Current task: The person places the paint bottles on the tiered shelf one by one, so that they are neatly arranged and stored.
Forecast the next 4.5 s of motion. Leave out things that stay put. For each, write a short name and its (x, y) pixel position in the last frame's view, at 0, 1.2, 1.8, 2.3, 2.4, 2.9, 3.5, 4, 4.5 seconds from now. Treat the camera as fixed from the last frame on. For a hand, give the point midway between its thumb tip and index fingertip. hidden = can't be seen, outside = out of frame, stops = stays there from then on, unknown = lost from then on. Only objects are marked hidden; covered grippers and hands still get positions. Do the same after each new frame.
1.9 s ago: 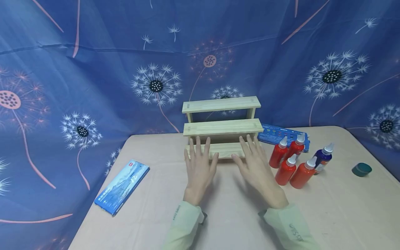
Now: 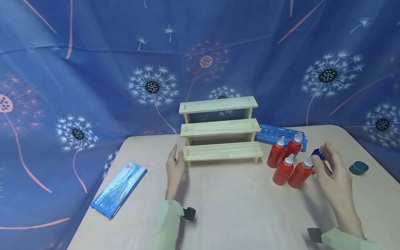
orange-red paint bottle: (300, 174) (300, 174) (302, 173) (303, 174) (304, 174) (308, 176) (288, 179) (269, 174) (261, 163)
right hand: (328, 150) (317, 166) (308, 168) (308, 169) (310, 169) (314, 171) (292, 174) (273, 169) (264, 159)

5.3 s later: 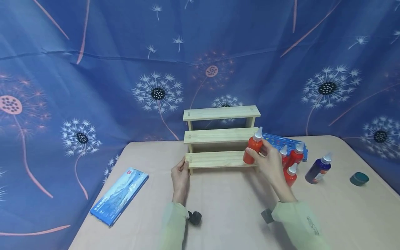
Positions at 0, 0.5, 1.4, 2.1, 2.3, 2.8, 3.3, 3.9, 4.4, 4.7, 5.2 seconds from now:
orange-red paint bottle: (253, 147) (249, 137) (245, 123) stops
right hand: (256, 144) (252, 133) (249, 118) (246, 118) (248, 118) (262, 119) (293, 132) (304, 156) (298, 171) (295, 174) (290, 176)

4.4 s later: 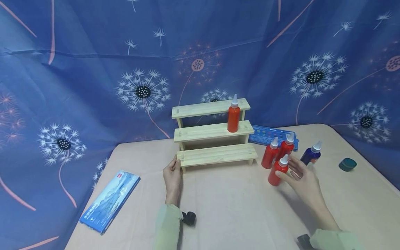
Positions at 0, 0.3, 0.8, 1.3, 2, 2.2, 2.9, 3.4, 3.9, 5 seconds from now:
red paint bottle: (278, 172) (278, 171) (276, 170) (272, 168) (251, 156) (246, 153) (228, 136) (216, 128) (210, 122) (206, 121)
right hand: (289, 163) (285, 166) (281, 168) (276, 164) (256, 154) (250, 150) (230, 135) (218, 125) (211, 120) (208, 118)

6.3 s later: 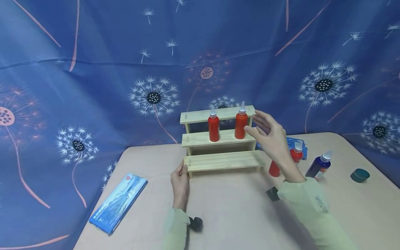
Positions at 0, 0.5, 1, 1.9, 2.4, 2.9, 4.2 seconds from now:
dark blue paint bottle: (319, 167) (319, 167) (319, 167) (319, 167) (319, 166) (316, 169) (274, 176)
right hand: (255, 118) (282, 125) (313, 131) (338, 155) (326, 162) (322, 166) (276, 174)

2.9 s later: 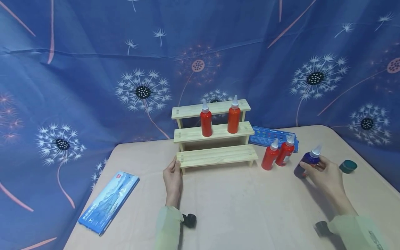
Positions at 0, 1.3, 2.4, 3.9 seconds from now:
dark blue paint bottle: (308, 162) (266, 171) (241, 145) (240, 144)
right hand: (313, 159) (268, 168) (243, 141) (278, 126)

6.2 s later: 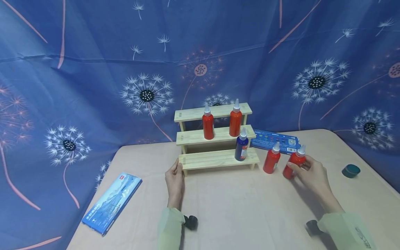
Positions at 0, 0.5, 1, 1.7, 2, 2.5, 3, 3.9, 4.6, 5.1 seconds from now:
red paint bottle: (294, 162) (288, 167) (261, 171) (232, 160) (223, 152) (219, 150) stops
right hand: (299, 159) (290, 164) (264, 167) (233, 158) (224, 150) (219, 147) (219, 145) (251, 126) (289, 142) (275, 155)

